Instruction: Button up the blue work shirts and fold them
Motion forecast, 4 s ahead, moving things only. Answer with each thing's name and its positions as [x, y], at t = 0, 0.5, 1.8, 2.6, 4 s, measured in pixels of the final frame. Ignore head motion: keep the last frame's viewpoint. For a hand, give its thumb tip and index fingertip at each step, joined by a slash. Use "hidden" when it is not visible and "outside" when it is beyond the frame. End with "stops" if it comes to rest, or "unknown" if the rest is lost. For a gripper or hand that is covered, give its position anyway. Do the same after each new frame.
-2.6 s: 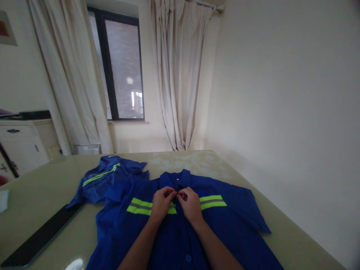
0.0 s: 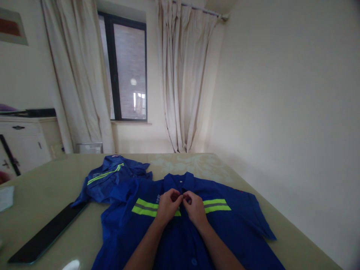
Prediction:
blue work shirt with reflective stripe: [184, 240] [184, 240] [183, 240] [180, 224] [180, 226]
left hand: [181, 195]/[181, 196] [180, 195]/[180, 196] [173, 195]/[173, 184] [162, 189]/[168, 183] [157, 200]/[158, 188]
right hand: [183, 198]/[181, 198] [183, 198]/[182, 199] [183, 199]/[176, 194] [174, 182]/[172, 176] [176, 182]/[175, 177]

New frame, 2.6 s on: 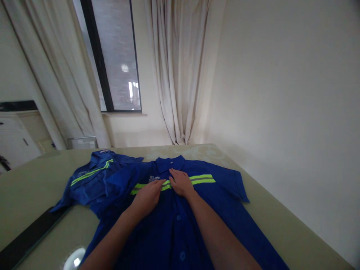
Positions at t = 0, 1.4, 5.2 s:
blue work shirt with reflective stripe: [177, 221] [177, 224] [172, 204]
left hand: [156, 185]/[163, 178] [151, 200]/[151, 186] outside/[185, 256]
right hand: [170, 177]/[168, 170] [173, 177]/[172, 171] [173, 180]/[176, 173]

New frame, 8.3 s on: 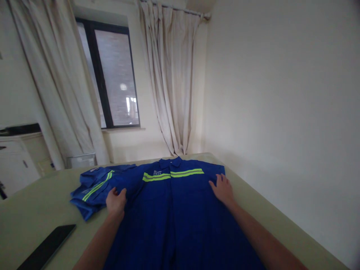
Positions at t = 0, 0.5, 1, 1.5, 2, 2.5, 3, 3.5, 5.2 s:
blue work shirt with reflective stripe: [174, 214] [177, 212] [179, 207] [177, 207] [176, 211] [178, 213] [180, 217] [178, 215] hidden
left hand: [126, 185]/[119, 182] [156, 192]/[157, 183] [155, 174]/[159, 165] [147, 167]/[146, 167] [169, 188]/[165, 181] [177, 195]/[173, 185] [175, 194]/[172, 189] [174, 193]/[172, 188] unknown
right hand: [211, 182]/[216, 177] [222, 174]/[225, 178] [216, 175]/[224, 174] [217, 174]/[226, 173] [220, 174]/[222, 174] [201, 163]/[198, 159] [184, 189]/[187, 181] [200, 177]/[200, 177] unknown

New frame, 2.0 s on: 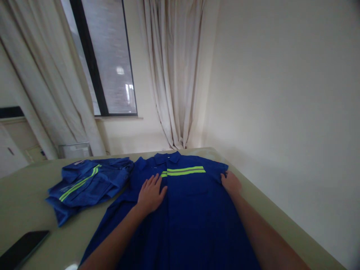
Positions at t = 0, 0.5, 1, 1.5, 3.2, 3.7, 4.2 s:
blue work shirt with reflective stripe: [172, 212] [173, 217] [175, 221] [173, 218] hidden hidden [170, 247]
left hand: [164, 188]/[161, 178] [174, 197]/[170, 183] [170, 195]/[168, 188] [170, 194]/[169, 187] unknown
right hand: [222, 173]/[225, 172] [203, 161]/[200, 156] [181, 189]/[185, 179] [200, 176]/[201, 175] unknown

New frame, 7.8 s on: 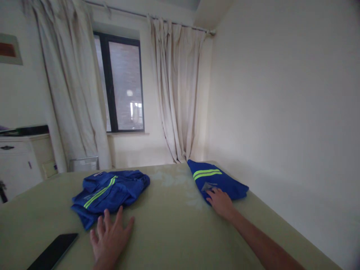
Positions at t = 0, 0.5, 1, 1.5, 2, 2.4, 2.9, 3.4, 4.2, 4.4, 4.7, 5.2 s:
blue work shirt with stripe and white logos: [109, 192] [110, 195] [118, 213] [129, 213] [181, 246] [181, 251] [188, 257] [197, 263] [166, 208] [171, 215] [184, 252] [171, 225]
left hand: [128, 220]/[117, 210] [128, 218]/[127, 210] [144, 237]/[155, 228] [148, 226]/[152, 217] [152, 221]/[151, 218] [146, 216]/[149, 211] outside/[176, 268] [142, 256]/[149, 246] outside [136, 252]/[138, 252] outside/[136, 258] [166, 232]/[163, 213]
right hand: [209, 199]/[206, 193] [204, 209]/[199, 199] [198, 220]/[195, 210] [199, 212]/[197, 204] unknown

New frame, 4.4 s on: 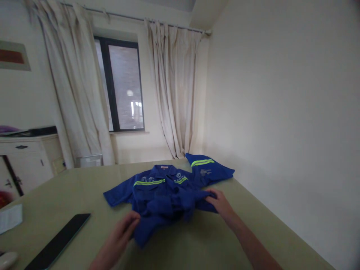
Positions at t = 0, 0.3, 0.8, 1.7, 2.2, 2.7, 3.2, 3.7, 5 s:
blue work shirt with stripe and white logos: [166, 198] [175, 224] [167, 207] [161, 199] [159, 191] [156, 193] [159, 194] stops
left hand: [138, 223]/[139, 224] [131, 241]/[138, 228] [163, 212]/[160, 199] [156, 201]/[160, 195] [164, 209]/[165, 203] [160, 219]/[164, 220] [159, 222]/[168, 221] [168, 225]/[171, 226] [162, 219]/[170, 214]
right hand: [204, 199]/[202, 197] [211, 204]/[207, 207] [175, 198]/[176, 194] [171, 211]/[170, 199] [179, 211]/[184, 209] [182, 198]/[182, 199] [167, 212]/[167, 215] [170, 213]/[169, 215] [170, 222]/[165, 223]

